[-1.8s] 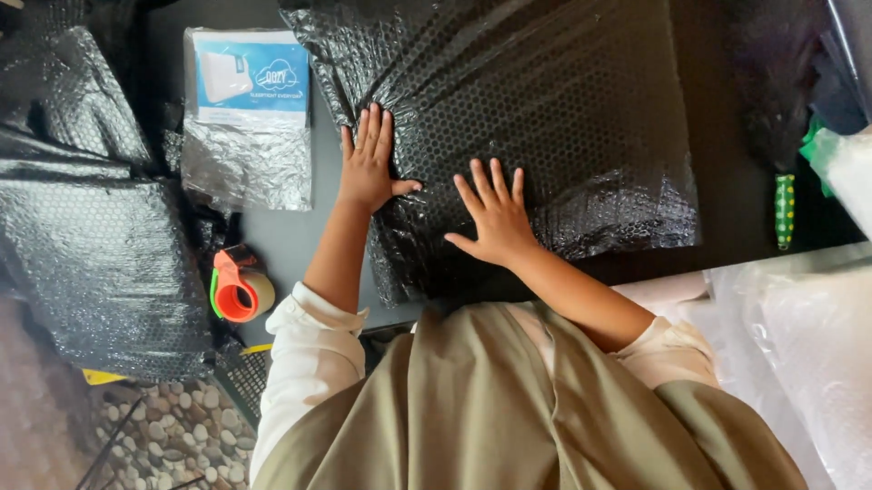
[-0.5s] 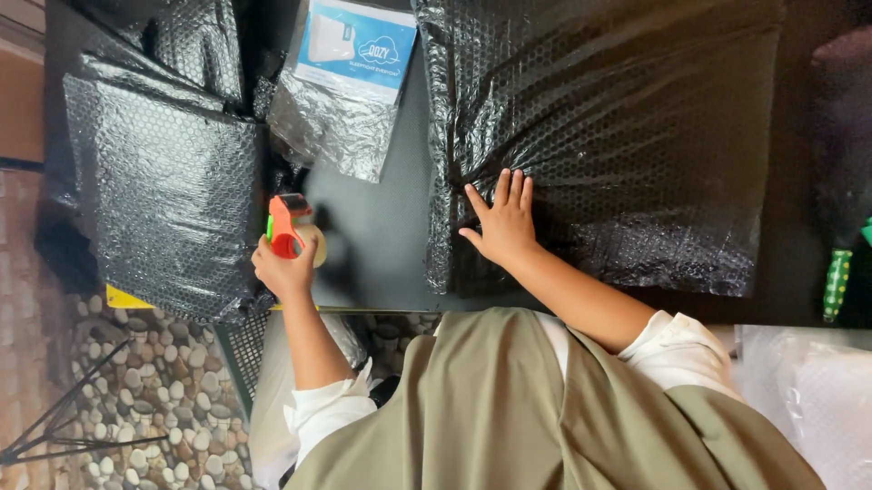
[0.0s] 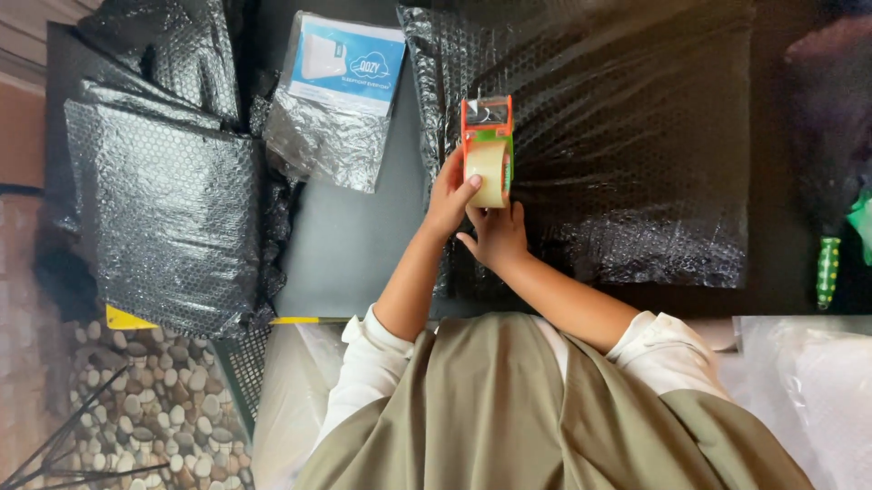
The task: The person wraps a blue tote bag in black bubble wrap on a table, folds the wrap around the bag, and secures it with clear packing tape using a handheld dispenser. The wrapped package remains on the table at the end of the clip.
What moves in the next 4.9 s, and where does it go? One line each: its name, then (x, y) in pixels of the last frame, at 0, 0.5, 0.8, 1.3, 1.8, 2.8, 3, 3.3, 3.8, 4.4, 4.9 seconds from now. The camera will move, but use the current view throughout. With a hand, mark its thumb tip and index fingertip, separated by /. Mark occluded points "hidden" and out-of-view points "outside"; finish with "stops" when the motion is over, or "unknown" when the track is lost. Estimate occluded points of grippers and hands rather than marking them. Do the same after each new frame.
orange and green tape dispenser: (488, 154) (497, 162) (495, 164) (492, 165) (498, 145) (428, 306) (410, 320) (400, 335) (389, 335) (310, 274) (313, 273)
clear tape strip: hidden hidden hidden hidden hidden (464, 252) (443, 279) (426, 264) (423, 271) (449, 214) (474, 122)
left hand: (483, 174)/(471, 138) (495, 189)/(474, 147) (498, 194)/(475, 149) (497, 193)/(473, 156) (495, 179)/(502, 182) (437, 347)/(413, 338) (419, 348)/(399, 352) (398, 361)/(386, 372) (394, 379)/(376, 375) (345, 295)/(330, 304) (403, 222)/(387, 196)
right hand: (458, 237)/(470, 199) (500, 213)/(503, 208) (509, 144)/(510, 105) (508, 129)/(509, 128) (489, 190)/(494, 191) (466, 233)/(471, 227) (448, 255)/(450, 245) (423, 242)/(426, 233) (416, 258)/(422, 254) (460, 208)/(461, 205) (458, 156)/(486, 104)

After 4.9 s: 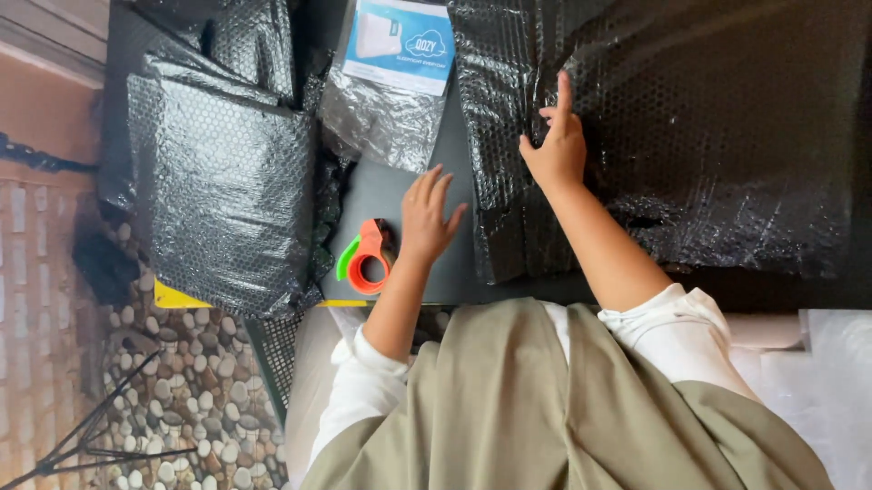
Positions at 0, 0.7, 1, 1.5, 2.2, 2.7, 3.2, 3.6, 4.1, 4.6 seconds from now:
clear tape strip: (546, 98) (597, 61) (567, 90) (539, 110) (530, 103) (525, 103) (503, 111) (498, 107) (494, 115) (494, 106)
left hand: (464, 203)/(449, 176) (523, 153)/(533, 141) (527, 116)/(518, 107) (519, 109)/(504, 113) (520, 115)/(516, 105) (510, 117)/(514, 106) (487, 102)/(488, 105) (477, 111)/(477, 114) (473, 109)/(475, 110) (492, 129)/(477, 105)
right hand: (524, 134)/(565, 77) (532, 145)/(587, 86) (521, 149)/(561, 99) (538, 122)/(550, 112) (539, 91)/(542, 86) (532, 95)/(537, 92) (529, 96)/(533, 100) (517, 101)/(523, 104) stops

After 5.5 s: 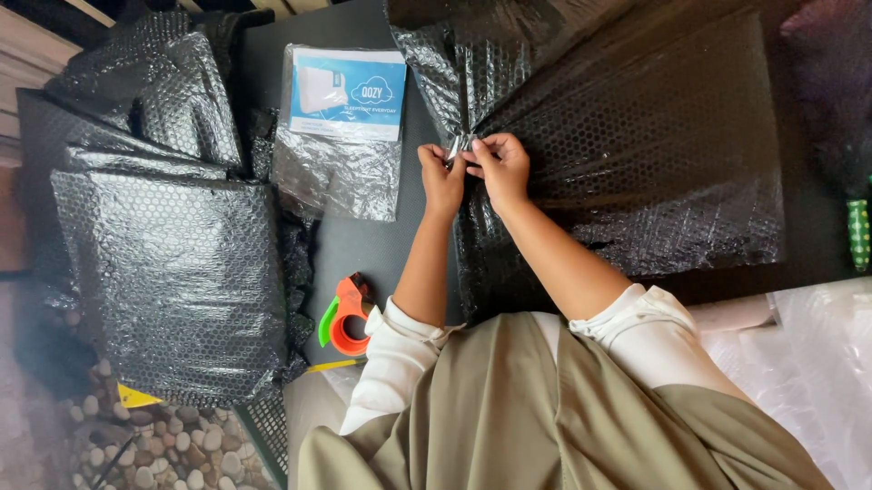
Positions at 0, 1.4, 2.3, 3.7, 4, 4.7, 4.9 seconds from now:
black bubble wrap package: (606, 136) (602, 138) (608, 140) (609, 136) (606, 140) (618, 164) (621, 165)
left hand: (458, 154)/(440, 154) (455, 145)/(445, 152) (445, 156)/(431, 157) (486, 190)/(443, 173) (483, 213)/(438, 207) (498, 262)/(447, 240) (434, 299)/(414, 292)
right hand: (476, 139)/(484, 141) (470, 162)/(466, 159) (467, 179)/(462, 159) (746, 136)/(784, 107) (758, 133)/(769, 118) (629, 266)/(624, 234) (619, 261)/(624, 224)

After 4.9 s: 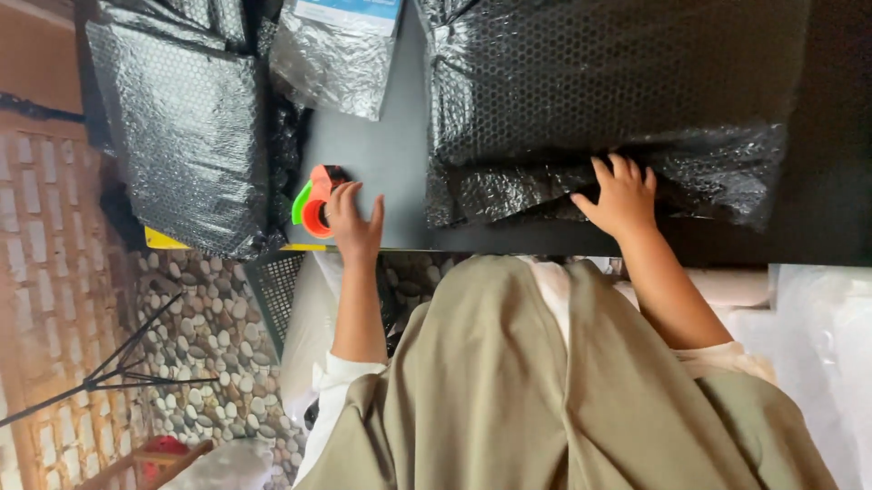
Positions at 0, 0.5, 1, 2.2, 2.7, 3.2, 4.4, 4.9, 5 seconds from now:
black bubble wrap package: (606, 95) (615, 117) (610, 119) (578, 100) stops
orange and green tape dispenser: (320, 201) (324, 196) (328, 197) (484, 228) (462, 233) (424, 257) (352, 351) (314, 379) (304, 376)
clear tape strip: hidden hidden hidden hidden hidden (484, 228) (381, 252) (344, 237) (363, 237)
left hand: (380, 196)/(359, 183) (348, 217)/(296, 179) (348, 228)/(303, 182) (502, 280)/(452, 237) (459, 261)/(447, 271) (419, 295)/(404, 294) (364, 390)/(364, 374) (318, 406)/(328, 396) (306, 402)/(318, 394)
right hand: (577, 197)/(595, 160) (578, 165)/(573, 154) (545, 194)/(556, 178) (496, 196)/(500, 198) (478, 217)/(479, 212) (455, 219)/(455, 207) (351, 254)/(349, 246) (312, 247)/(308, 240) (328, 248)/(322, 241)

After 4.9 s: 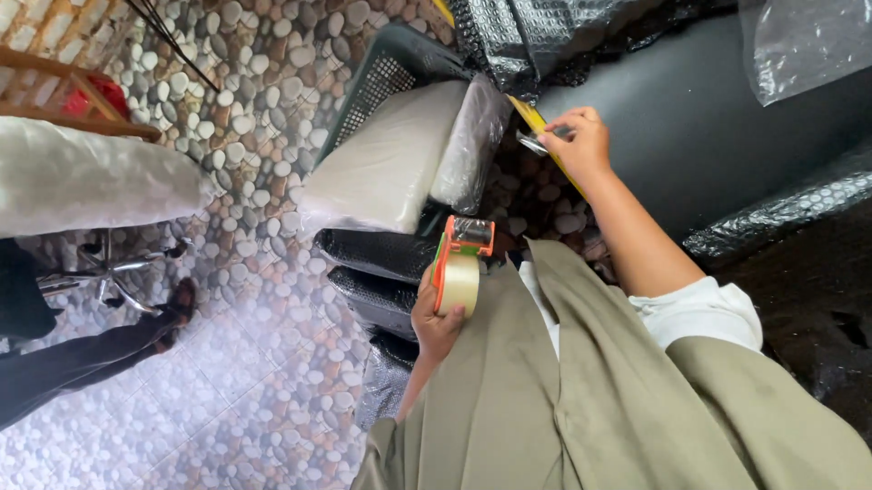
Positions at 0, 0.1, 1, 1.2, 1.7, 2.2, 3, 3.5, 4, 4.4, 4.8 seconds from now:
orange and green tape dispenser: (461, 267) (452, 254) (508, 250) (513, 253) (535, 262) (554, 276) (570, 306) (566, 304) (553, 298) (555, 286) (549, 290)
clear tape strip: (535, 140) (551, 160) (546, 168) (553, 171) stops
clear tape strip: hidden hidden hidden hidden hidden (605, 254) (601, 275) (593, 265) (576, 267) (592, 236) (570, 255)
left hand: (466, 306)/(458, 293) (457, 291)/(450, 282) (514, 287)/(504, 279) (523, 290)/(513, 284) (548, 294)/(529, 294) (562, 297)/(531, 311) (573, 341)/(545, 342) (566, 342)/(541, 345) (554, 328)/(534, 336) (552, 323)/(527, 335) (563, 327)/(532, 341)
right hand: (545, 137)/(550, 128) (557, 155)/(561, 144) (554, 183)/(552, 163) (530, 231)/(531, 205) (565, 232)/(570, 231) (604, 245)/(616, 243) (590, 257)/(598, 259) (582, 241)/(591, 239) (566, 259)/(576, 257) (586, 212)/(603, 209) (557, 239)/(573, 244)

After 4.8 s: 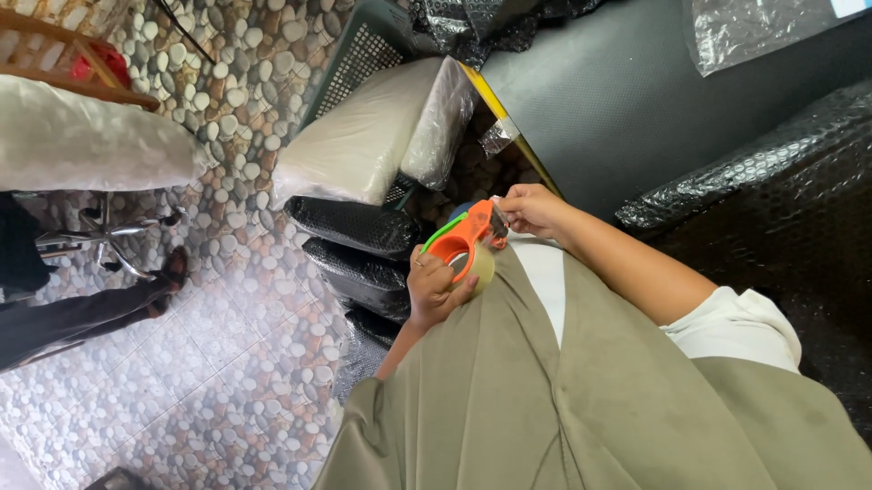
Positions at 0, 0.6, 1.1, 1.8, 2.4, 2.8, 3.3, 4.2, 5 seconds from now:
orange and green tape dispenser: (465, 244) (475, 241) (466, 254) (462, 247) (466, 233) (470, 233) (472, 246) (474, 264) (477, 269)
clear tape strip: (501, 216) (506, 199) (503, 211) (514, 156) stops
left hand: (474, 280)/(446, 294) (470, 276)/(450, 293) (459, 290)/(440, 308) (451, 270)/(438, 288) (452, 258)/(446, 274) (473, 261)/(448, 273) (481, 277)/(454, 275) (459, 295)/(440, 305) (462, 301)/(447, 309)
right hand: (493, 202)/(508, 208) (498, 173)/(514, 181) (504, 200)/(516, 203) (523, 154)/(529, 149) (493, 205)/(495, 182) (501, 204)/(508, 205) (514, 225)/(524, 221) (545, 177)/(561, 178) (525, 192)/(538, 192)

